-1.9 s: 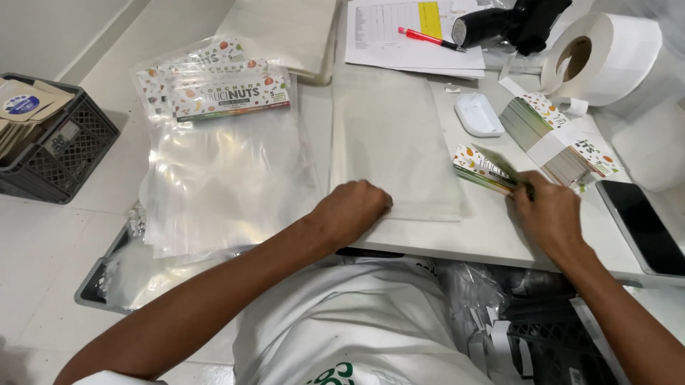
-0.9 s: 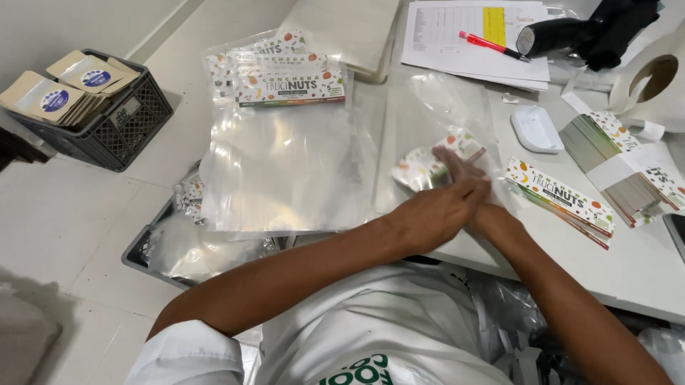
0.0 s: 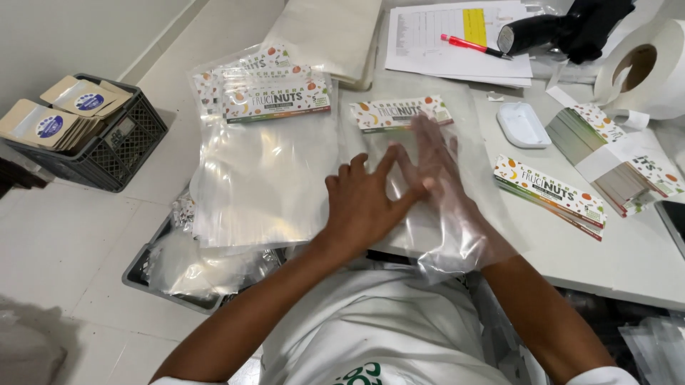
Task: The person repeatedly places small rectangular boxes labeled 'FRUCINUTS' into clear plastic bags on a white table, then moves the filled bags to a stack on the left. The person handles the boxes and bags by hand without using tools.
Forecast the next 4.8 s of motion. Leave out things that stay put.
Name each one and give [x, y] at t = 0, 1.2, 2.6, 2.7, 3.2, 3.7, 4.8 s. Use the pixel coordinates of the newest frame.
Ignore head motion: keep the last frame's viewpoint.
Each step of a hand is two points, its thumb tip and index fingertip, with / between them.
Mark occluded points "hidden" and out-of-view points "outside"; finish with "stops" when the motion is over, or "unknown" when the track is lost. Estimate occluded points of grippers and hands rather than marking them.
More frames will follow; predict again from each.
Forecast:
FRUCINUTS printed card: [400, 113] [265, 97] [265, 97] [265, 97] [265, 97] hidden hidden
clear plastic bag: [412, 176] [274, 164] [274, 164] [274, 164] [274, 164] hidden hidden
FRUCINUTS printed card: [549, 190] [538, 184] [420, 117] [423, 121] [384, 107] [266, 100] [269, 105]
clear plastic bag: hidden [430, 152] [432, 164] [433, 166] [413, 173] [279, 170] [275, 173]
FRUCINUTS printed card: hidden hidden [547, 190] [547, 190] [547, 190] [547, 190] [469, 234]
left hand: [429, 189]/[395, 151] [385, 217]/[397, 228] [461, 215]/[485, 204] [461, 221]/[490, 202] [402, 173]/[372, 140] [244, 174]/[223, 120] [441, 217]/[437, 206]
right hand: [392, 147]/[414, 115] [557, 204]/[552, 195] [429, 141]/[433, 125] [420, 137]/[428, 128] [389, 179]/[395, 124] [510, 202]/[514, 174] [477, 243]/[461, 222]

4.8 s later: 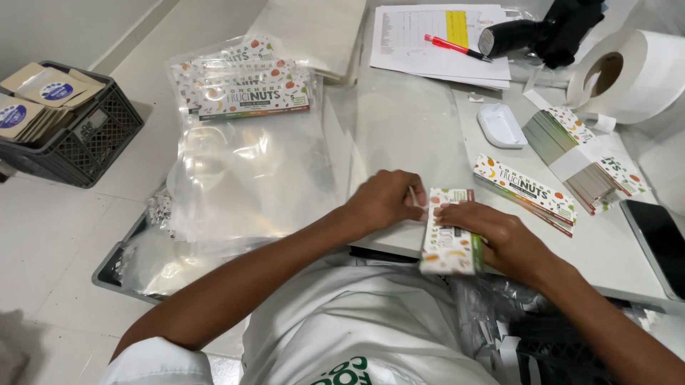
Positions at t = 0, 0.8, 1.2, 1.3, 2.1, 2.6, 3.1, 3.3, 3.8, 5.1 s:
FRUCINUTS printed card: [449, 231] [384, 124] [384, 125] [383, 125] [387, 110] [264, 80] [241, 93] stops
clear plastic bag: [412, 144] [412, 151] [409, 154] [412, 155] [402, 162] [274, 156] [256, 164] stops
FRUCINUTS printed card: [524, 187] [524, 187] [524, 187] [524, 187] [524, 187] [524, 187] [524, 187] [511, 182] [523, 169] [402, 121]
left hand: [423, 215]/[419, 204] [445, 212]/[458, 203] [451, 221]/[462, 216] [446, 220]/[455, 217] [395, 170]/[369, 143] [250, 151]/[228, 101] [385, 212]/[378, 178] [410, 251]/[402, 233] [420, 216]/[396, 209] [451, 217]/[475, 197]
right hand: [456, 240]/[442, 220] [394, 142]/[392, 118] [416, 129]/[406, 117] [396, 138]/[401, 119] [380, 130]/[401, 115] [447, 208]/[438, 197] [523, 199]/[528, 198] [519, 204]/[523, 191] [543, 191]/[538, 192] [401, 149]/[402, 130]

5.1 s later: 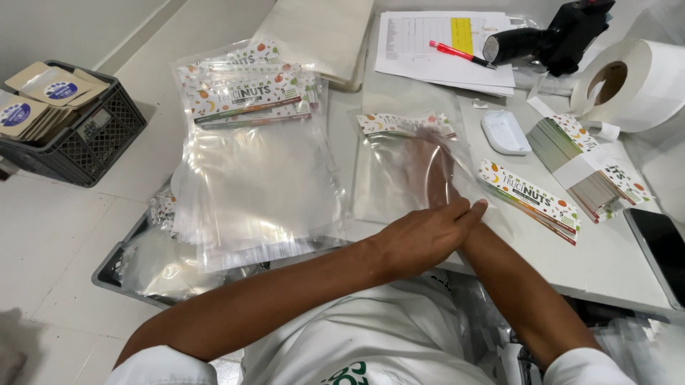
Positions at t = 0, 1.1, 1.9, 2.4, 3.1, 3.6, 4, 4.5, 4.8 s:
FRUCINUTS printed card: [406, 126] [250, 91] [253, 94] [253, 94] [253, 94] [253, 94] hidden hidden hidden
clear plastic bag: [417, 166] [268, 164] [266, 166] [266, 166] [266, 166] [266, 166] hidden hidden hidden
FRUCINUTS printed card: [530, 192] [530, 192] [531, 177] [464, 255] [410, 126] [406, 117] [301, 84] [253, 89] [246, 100]
clear plastic bag: hidden [418, 154] [418, 154] [416, 155] [420, 167] [415, 177] [299, 162] [249, 170] [226, 173]
left hand: [454, 224]/[479, 204] [237, 172]/[199, 123] [366, 218]/[385, 226] [420, 219]/[411, 213] [457, 221]/[482, 206] [455, 229]/[440, 180] [305, 168]/[275, 113] [298, 166]/[274, 113] [399, 220]/[396, 218]
right hand: [404, 154]/[406, 135] [505, 199]/[533, 180] [543, 201]/[544, 202] [457, 262]/[439, 240] [390, 155]/[393, 130] [387, 142]/[416, 123] [346, 240]/[338, 201] [521, 203]/[523, 196] [526, 202]/[531, 201]

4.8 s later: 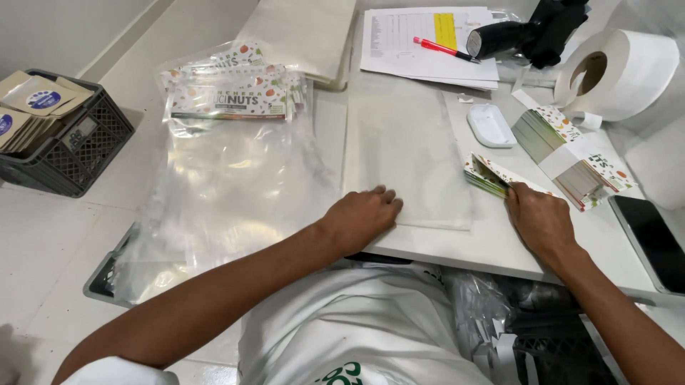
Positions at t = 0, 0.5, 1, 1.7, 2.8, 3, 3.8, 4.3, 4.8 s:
FRUCINUTS printed card: [503, 176] [513, 209] [431, 182] [389, 115] [250, 96] [244, 92] stops
clear plastic bag: [405, 150] [403, 147] [401, 150] [404, 163] [257, 168] [241, 166] stops
FRUCINUTS printed card: hidden hidden [508, 179] [508, 179] [508, 179] [497, 175] [419, 225] [394, 129] [381, 115]
left hand: [387, 217]/[384, 215] [409, 217]/[385, 205] [422, 206]/[434, 189] [432, 221]/[458, 206] [285, 167]/[257, 108] [396, 217]/[393, 172] [408, 205]/[398, 201] [421, 202]/[443, 188] [428, 207]/[446, 200]
right hand: [512, 194]/[517, 192] [526, 203]/[519, 193] [444, 201]/[433, 196] [381, 140]/[391, 121] [506, 192]/[516, 187] [508, 192]/[510, 187] [453, 232]/[420, 216] [412, 144]/[402, 125] [403, 144]/[395, 123]

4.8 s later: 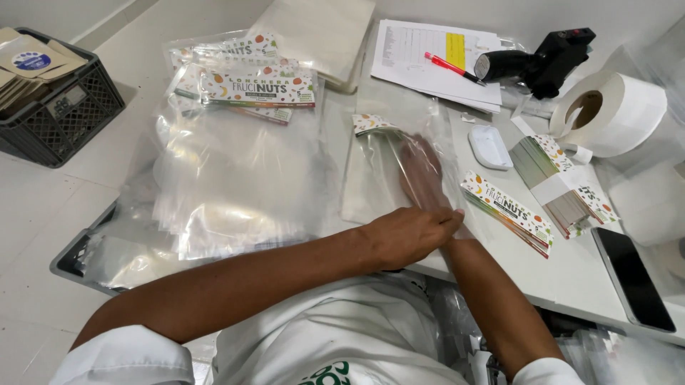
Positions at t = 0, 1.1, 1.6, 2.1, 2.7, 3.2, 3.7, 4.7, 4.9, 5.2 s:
FRUCINUTS printed card: [391, 128] [399, 122] [407, 111] [269, 70] [275, 81] stops
clear plastic bag: [407, 163] [407, 177] [412, 180] [269, 155] [257, 155] stops
FRUCINUTS printed card: [507, 207] [507, 207] [507, 207] [507, 207] [504, 202] [510, 198] [448, 247] [403, 129] [408, 123] [384, 97]
clear plastic bag: hidden hidden hidden [413, 160] [413, 160] [415, 161] [415, 160] [414, 176] [413, 180] [385, 176]
left hand: [434, 225]/[451, 220] [426, 224]/[446, 214] [426, 187]/[388, 151] [246, 155]/[226, 85] [392, 232]/[392, 199] [401, 215]/[382, 220] [412, 214]/[405, 205] [427, 234]/[453, 223] [449, 233]/[439, 191] [372, 168]/[355, 112]
right hand: [406, 160]/[401, 138] [398, 147]/[414, 134] [390, 137]/[417, 116] [460, 215]/[457, 203] [506, 221]/[514, 224] [526, 215]/[526, 210] [460, 247]/[435, 239] [384, 158]/[402, 142] [387, 160]/[410, 136] [368, 171]/[391, 135]

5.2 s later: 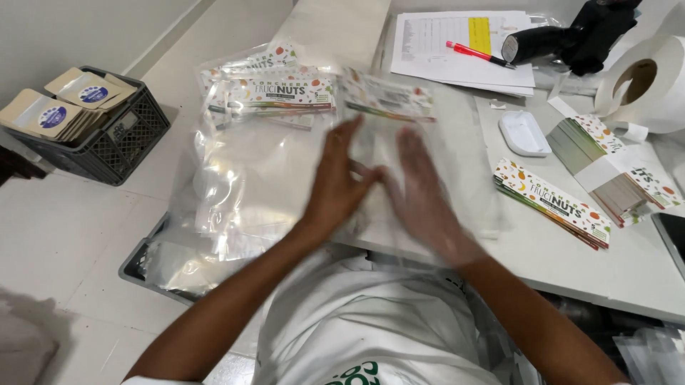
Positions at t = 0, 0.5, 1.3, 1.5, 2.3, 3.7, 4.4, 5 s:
FRUCINUTS printed card: [387, 97] [283, 93] [283, 91] [283, 91] [283, 91] hidden hidden hidden
clear plastic bag: [396, 176] [285, 165] [274, 160] [274, 160] [274, 160] hidden hidden hidden
FRUCINUTS printed card: [551, 199] [551, 199] [545, 187] [564, 177] [429, 141] [270, 87] [287, 110] [266, 91]
clear plastic bag: hidden [432, 155] [432, 154] [434, 155] [433, 153] [281, 162] [303, 161] [284, 164]
left hand: [382, 170]/[360, 115] [255, 161]/[230, 102] [429, 225]/[412, 216] [426, 210]/[431, 199] [458, 206]/[472, 192] [244, 159]/[221, 106] [382, 229]/[363, 182] [232, 173]/[187, 118]
right hand: [380, 172]/[400, 134] [530, 204]/[552, 213] [537, 207]/[548, 200] [568, 198]/[567, 191] [446, 173]/[443, 165] [518, 215]/[534, 181] [558, 218]/[554, 200] [563, 220]/[558, 202]

